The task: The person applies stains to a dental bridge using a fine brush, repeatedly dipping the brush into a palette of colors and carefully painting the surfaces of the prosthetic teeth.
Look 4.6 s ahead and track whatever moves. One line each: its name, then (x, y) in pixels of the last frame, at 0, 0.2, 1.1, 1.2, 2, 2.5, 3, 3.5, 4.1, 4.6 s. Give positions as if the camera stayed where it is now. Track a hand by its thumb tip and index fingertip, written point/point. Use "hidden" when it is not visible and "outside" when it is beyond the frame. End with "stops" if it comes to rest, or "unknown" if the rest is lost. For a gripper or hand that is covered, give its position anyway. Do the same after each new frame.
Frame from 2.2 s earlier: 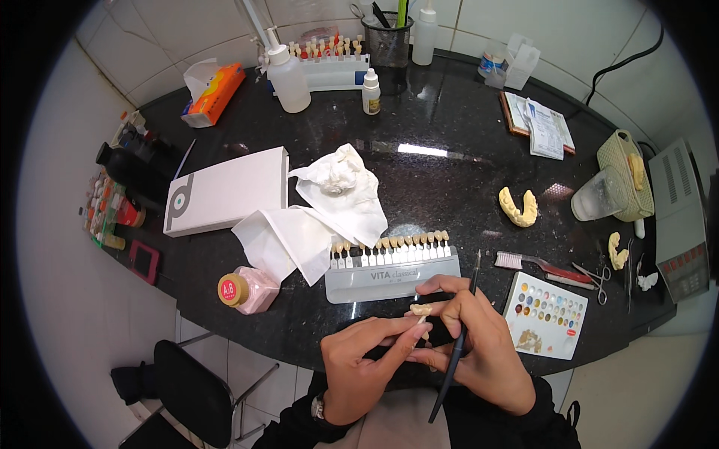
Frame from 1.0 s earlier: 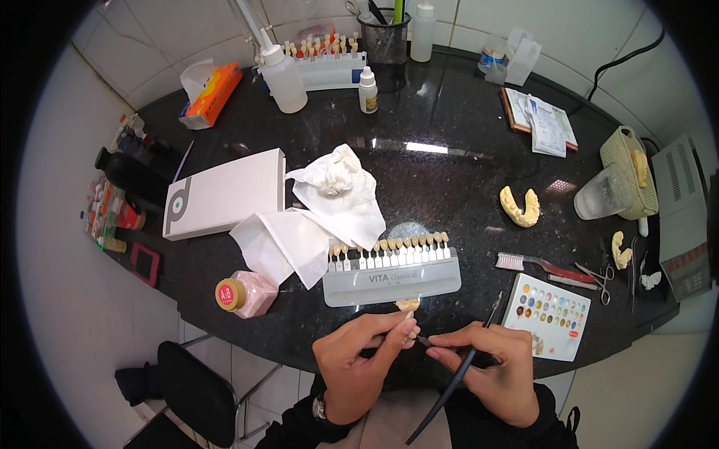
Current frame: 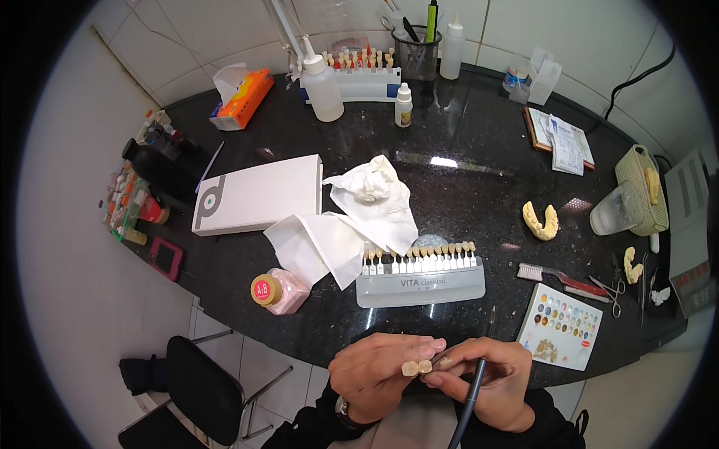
dental bridge on a white stick: (417, 367) (420, 374) (480, 388) (491, 381) (504, 370) (504, 371) (503, 366) (493, 362) (494, 380) (485, 378)
fine brush with dark handle: (472, 398) (480, 394) (636, 375) (634, 370) (636, 303) (630, 297) (643, 307) (599, 356) (589, 382) (589, 380)
single tooth shade tab: (440, 359) (457, 337) stops
left hand: (435, 355)/(424, 352) (434, 356)/(426, 349) (473, 371)/(484, 360) (481, 368)/(494, 357) (496, 358)/(502, 347) (494, 357)/(502, 346) (501, 353)/(498, 344) (482, 358)/(494, 338) (474, 367)/(496, 346) (473, 362)/(489, 346)
right hand: (434, 376)/(444, 361) (460, 357)/(467, 343) (643, 337)/(639, 334) (638, 332)/(636, 334) (592, 310)/(594, 311) (585, 310)/(590, 309) (612, 309)/(608, 309) (590, 361)/(577, 354) (549, 390)/(553, 380) (555, 390)/(540, 388)

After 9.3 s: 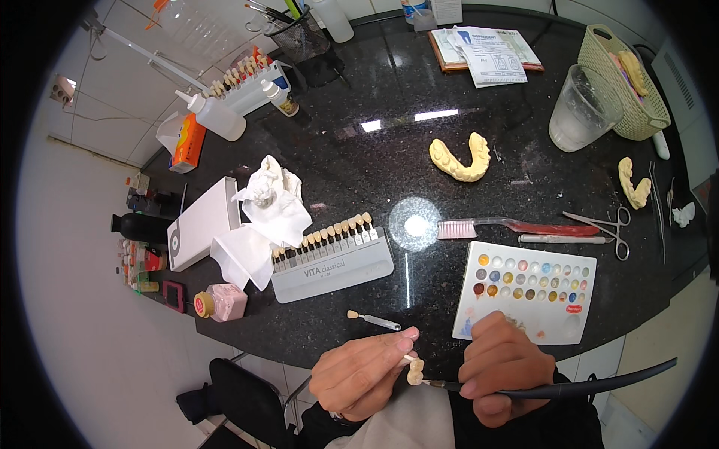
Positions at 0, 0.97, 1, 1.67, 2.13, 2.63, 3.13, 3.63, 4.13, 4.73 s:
right hand: (468, 409)/(462, 389) (478, 399)/(464, 386) (478, 399)/(464, 386) (482, 400)/(468, 385) (479, 400)/(465, 385) (480, 399)/(462, 384) (479, 400)/(461, 386) (485, 396)/(467, 385) (475, 399)/(463, 383) (463, 393)/(464, 376)

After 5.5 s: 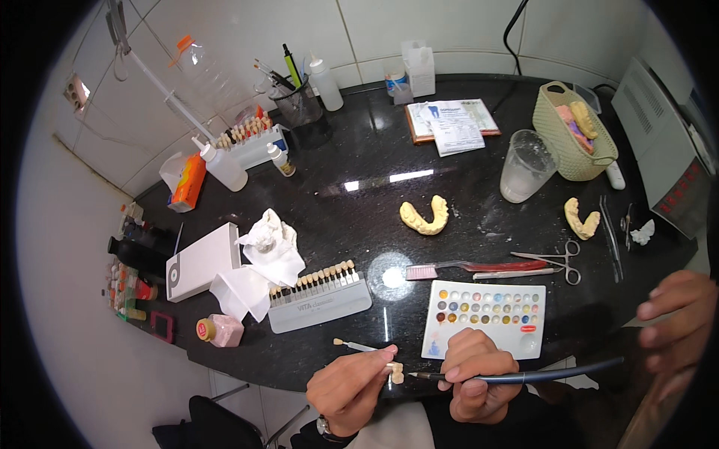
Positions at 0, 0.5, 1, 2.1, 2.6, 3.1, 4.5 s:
dental bridge on a white stick: (397, 373) (405, 372) (404, 371) (407, 366) (396, 380) (399, 376) (414, 376)
fine brush with dark handle: (519, 377) (548, 406) (575, 374) (562, 379) (513, 395) (519, 396) (506, 381)
left hand: (385, 363)/(385, 350) (396, 366)/(396, 360) (395, 366)/(396, 359) (396, 360)/(397, 354) (386, 368)/(384, 358) (385, 367)/(386, 356) (393, 370)/(395, 357)
right hand: (462, 385)/(453, 372) (503, 402)/(496, 391) (568, 362)/(562, 348) (560, 366)/(549, 349) (481, 396)/(473, 378) (494, 397)/(482, 385) (464, 386)/(448, 376)

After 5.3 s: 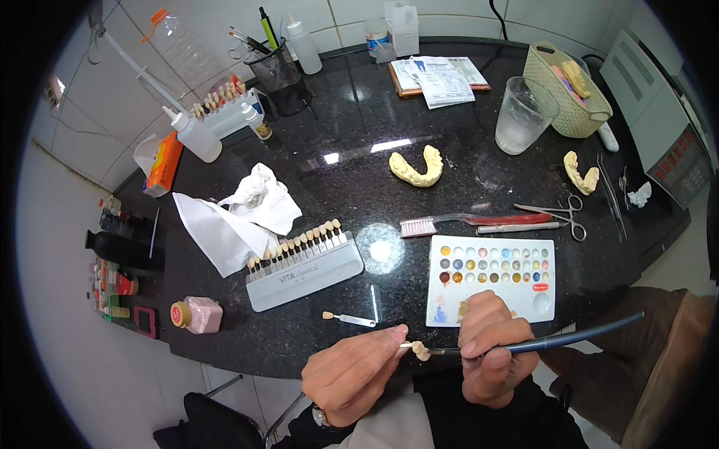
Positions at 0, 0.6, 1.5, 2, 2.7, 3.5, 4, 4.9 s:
fine brush with dark handle: (537, 345) (539, 345) (542, 353) (545, 356) (545, 363) (545, 358) (544, 359) (540, 376)
right hand: (492, 353)/(468, 345) (491, 355)/(466, 344) (492, 367)/(470, 352) (497, 369)/(477, 354) (472, 370)/(461, 350) (478, 366)/(467, 347) (478, 369)/(467, 347) (466, 383)/(459, 352)

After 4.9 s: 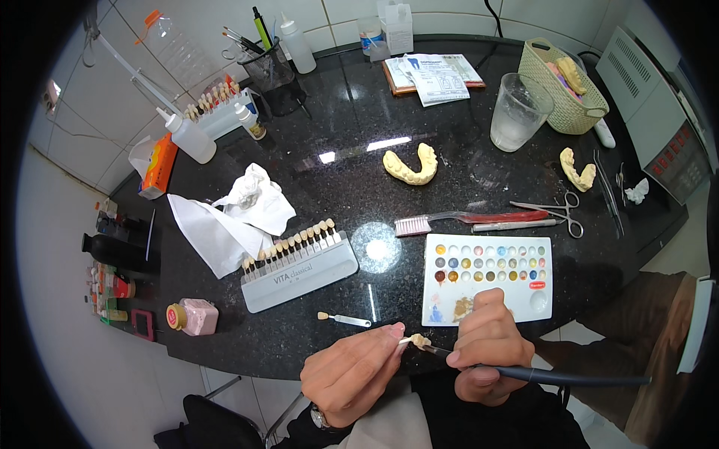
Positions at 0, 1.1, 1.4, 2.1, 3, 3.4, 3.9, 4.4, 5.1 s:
dental bridge on a white stick: (420, 341) (394, 318) (396, 319) (401, 321) (397, 321) (397, 321) (399, 321) (393, 321) (385, 314)
fine brush with dark handle: (537, 376) (464, 405) (477, 388) (510, 378) (487, 358) (487, 363) (487, 364) (493, 369) (604, 372)
left hand: (393, 344)/(395, 328) (384, 333)/(380, 334) (381, 334)/(376, 333) (388, 335)/(380, 326) (386, 335)/(377, 330) (388, 335)/(378, 330) (389, 334)/(379, 329) (382, 334)/(376, 330) (374, 329)/(369, 332)
right hand: (461, 384)/(454, 352) (413, 393)/(423, 382) (429, 394)/(443, 373) (500, 382)/(497, 354) (425, 349)/(438, 334) (425, 351)/(438, 336) (424, 355)/(437, 339) (437, 357)/(455, 347) (607, 359)/(611, 346)

